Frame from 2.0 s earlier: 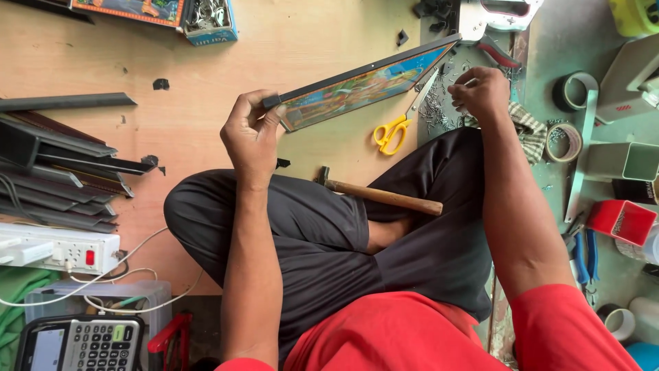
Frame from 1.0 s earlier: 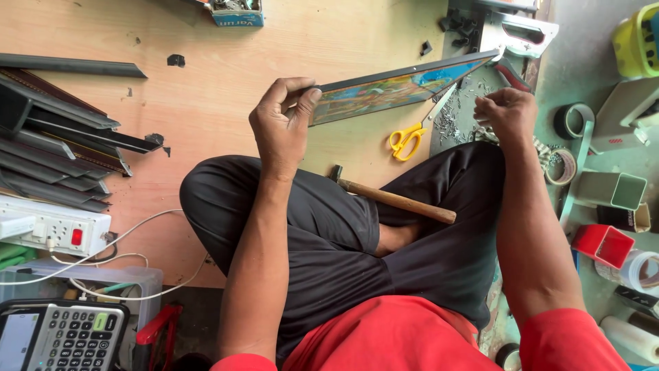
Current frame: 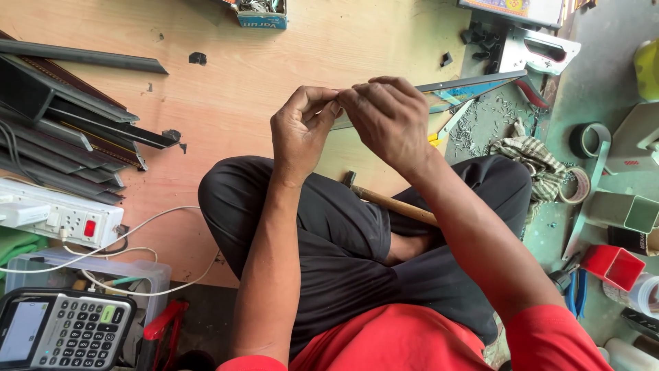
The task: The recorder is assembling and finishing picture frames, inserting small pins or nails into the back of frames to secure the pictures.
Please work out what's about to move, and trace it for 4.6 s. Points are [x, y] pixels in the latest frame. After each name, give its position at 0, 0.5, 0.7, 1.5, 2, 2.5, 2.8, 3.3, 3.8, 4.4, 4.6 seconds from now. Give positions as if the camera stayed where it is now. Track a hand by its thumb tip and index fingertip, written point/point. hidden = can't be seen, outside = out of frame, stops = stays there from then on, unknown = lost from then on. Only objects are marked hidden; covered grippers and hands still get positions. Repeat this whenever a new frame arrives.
black-framed Hanuman picture: [441, 97] [417, 102] [417, 103] [423, 103] [417, 106] [439, 102] [311, 93] [276, 82] [272, 90] stops
wooden-handled hammer: [399, 207] [399, 207] [411, 203] [413, 122] [405, 128] [403, 189] [395, 188] stops
left hand: [337, 102]/[335, 95] [335, 105]/[335, 100] [337, 105]/[337, 102] [340, 107]/[338, 103] [332, 109]/[294, 61] [382, 98]/[386, 88] [292, 93]/[297, 75] [386, 105]/[365, 77] [388, 97]/[353, 87] [397, 106]/[362, 88] [391, 95]/[368, 81]
right hand: [341, 101]/[344, 93] [365, 175]/[353, 141] [392, 205]/[385, 188] [428, 147]/[418, 111] [444, 148]/[425, 105] [399, 197]/[391, 180] [457, 110]/[462, 102] [453, 52]/[459, 51] [387, 95]/[382, 77] [466, 95]/[471, 90] [467, 137]/[480, 121]

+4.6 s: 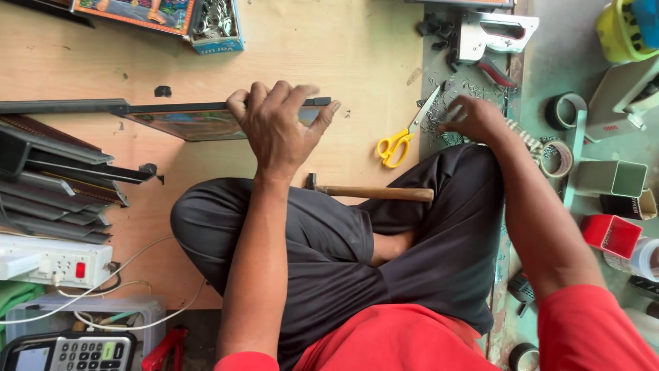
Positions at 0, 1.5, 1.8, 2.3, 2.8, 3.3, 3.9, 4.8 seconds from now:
black-framed Hanuman picture: [221, 120] [239, 119] [238, 116] [241, 118] [242, 116] [243, 116] [244, 113] [257, 89]
wooden-handled hammer: [369, 192] [369, 192] [369, 192] [369, 192] [406, 178] [441, 141] [476, 132] [398, 187]
left hand: [339, 103]/[315, 92] [363, 119]/[340, 110] [358, 121]/[343, 109] [352, 113]/[345, 113] [352, 114]/[347, 114] [356, 114]/[348, 112] [346, 115]/[342, 104] [181, 88]/[173, 73]
right hand: [441, 128]/[452, 110] [355, 111]/[358, 108] [354, 115]/[356, 108] [362, 121]/[352, 106] [401, 182]/[395, 174] [453, 161]/[459, 138] [486, 158]/[479, 134] [440, 127]/[444, 120]

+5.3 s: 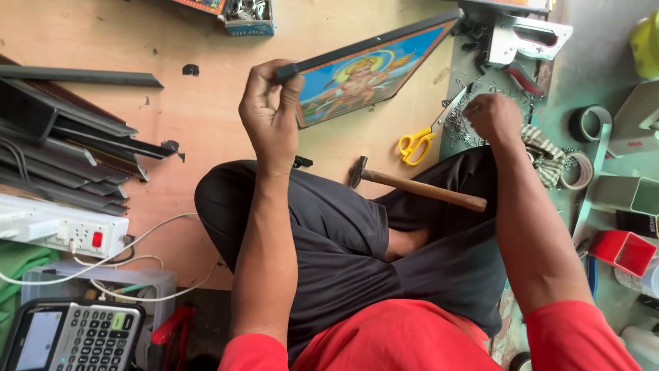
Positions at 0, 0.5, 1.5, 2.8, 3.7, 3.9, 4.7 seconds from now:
black-framed Hanuman picture: [366, 76] [366, 79] [426, 46] [383, 70] [370, 77] [310, 95] [282, 79]
wooden-handled hammer: [417, 188] [417, 188] [417, 188] [398, 100] [407, 91] [394, 159] [396, 178]
left hand: [300, 80]/[293, 69] [296, 79]/[304, 69] [307, 80]/[305, 70] [300, 83]/[300, 85] [293, 92]/[260, 51] [221, 73]/[206, 54] [392, 102]/[332, 82]
right hand: [465, 113]/[465, 112] [484, 84]/[481, 84] [310, 75]/[313, 70] [417, 134]/[407, 100] [419, 128]/[402, 93] [406, 171]/[393, 152] [476, 40]/[479, 21]

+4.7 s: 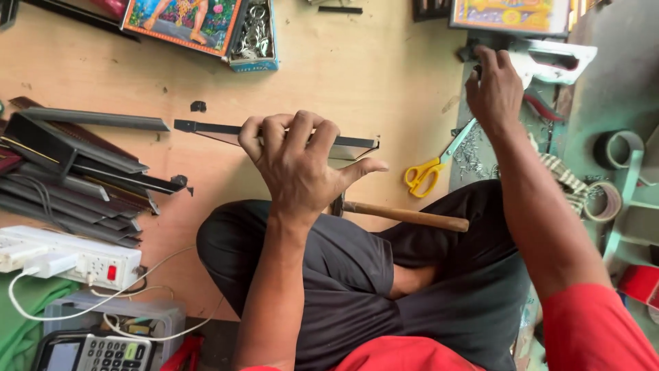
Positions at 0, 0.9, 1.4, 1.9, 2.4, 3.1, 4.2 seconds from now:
black-framed Hanuman picture: [276, 139] [250, 148] [259, 154] [253, 152] [261, 154] [261, 155] [256, 157]
left hand: [389, 162]/[327, 139] [381, 163]/[335, 138] [384, 153]/[356, 131] [386, 156]/[363, 141] [399, 165]/[361, 143] [389, 158]/[362, 147] [374, 159]/[366, 157]
right hand: [479, 73]/[482, 55] [380, 152]/[364, 143] [467, 158]/[476, 143] [478, 138]/[483, 136] [499, 136]/[499, 132] [384, 147]/[388, 140] [385, 191]/[400, 155]

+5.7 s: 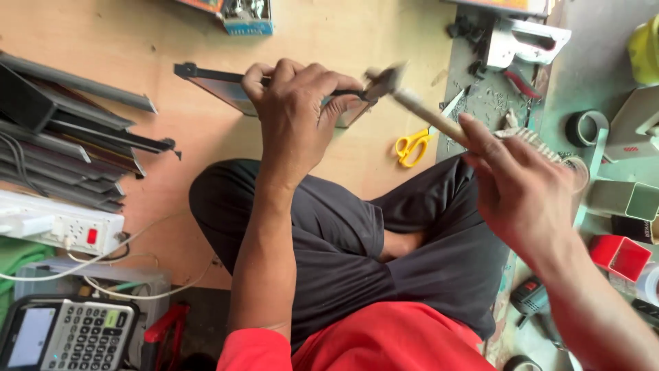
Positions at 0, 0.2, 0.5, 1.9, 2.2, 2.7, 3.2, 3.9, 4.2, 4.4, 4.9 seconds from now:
black-framed Hanuman picture: [263, 93] [258, 83] [269, 90] [391, 93] [384, 98] [402, 87] [405, 88] [395, 92] [404, 93] [401, 92] [395, 88]
wooden-handled hammer: [445, 124] [532, 94] [396, 196] [388, 200] [388, 200] [388, 200] [388, 200] [405, 187] [403, 120] [397, 107] [394, 101]
left hand: [362, 99]/[356, 86] [363, 96]/[355, 84] [353, 83]/[347, 71] [322, 90]/[319, 81] [325, 88]/[324, 94] [316, 87]/[321, 82] [324, 94]/[323, 86] [319, 97]/[317, 94] [318, 98]/[316, 95] [320, 97]/[319, 94] [313, 93]/[293, 58]
right hand: [516, 150]/[501, 115] [526, 158]/[517, 135] [412, 203]/[406, 188] [474, 102]/[477, 103] [398, 92]/[400, 85] [328, 83]/[330, 81] [330, 96]/[321, 84] [403, 195]/[397, 175] [422, 152]/[425, 109] [422, 137]/[416, 107] [417, 132]/[403, 101]

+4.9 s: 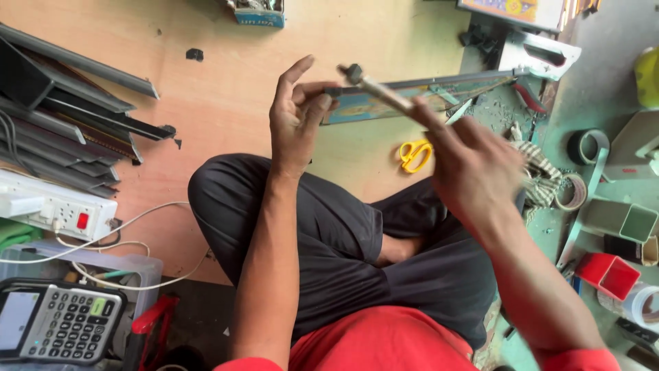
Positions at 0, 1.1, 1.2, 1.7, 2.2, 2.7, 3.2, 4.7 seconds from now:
black-framed Hanuman picture: [417, 97] [443, 68] [476, 21] outside [560, 8] stops
wooden-handled hammer: [412, 109] [403, 191] stops
orange-bordered framed Hanuman picture: outside outside outside outside outside outside [337, 108] [313, 112]
left hand: [331, 96]/[313, 59] [348, 51]/[348, 35] outside [216, 8]/[211, 11] outside outside [369, 87]/[385, 84] [414, 138]/[376, 110]
right hand: [432, 142]/[421, 110] [459, 89]/[475, 71] [506, 53]/[520, 42] [569, 17]/[583, 17] [512, 96]/[514, 93] [495, 103]/[493, 89] [503, 102]/[511, 105] [437, 115]/[445, 87]

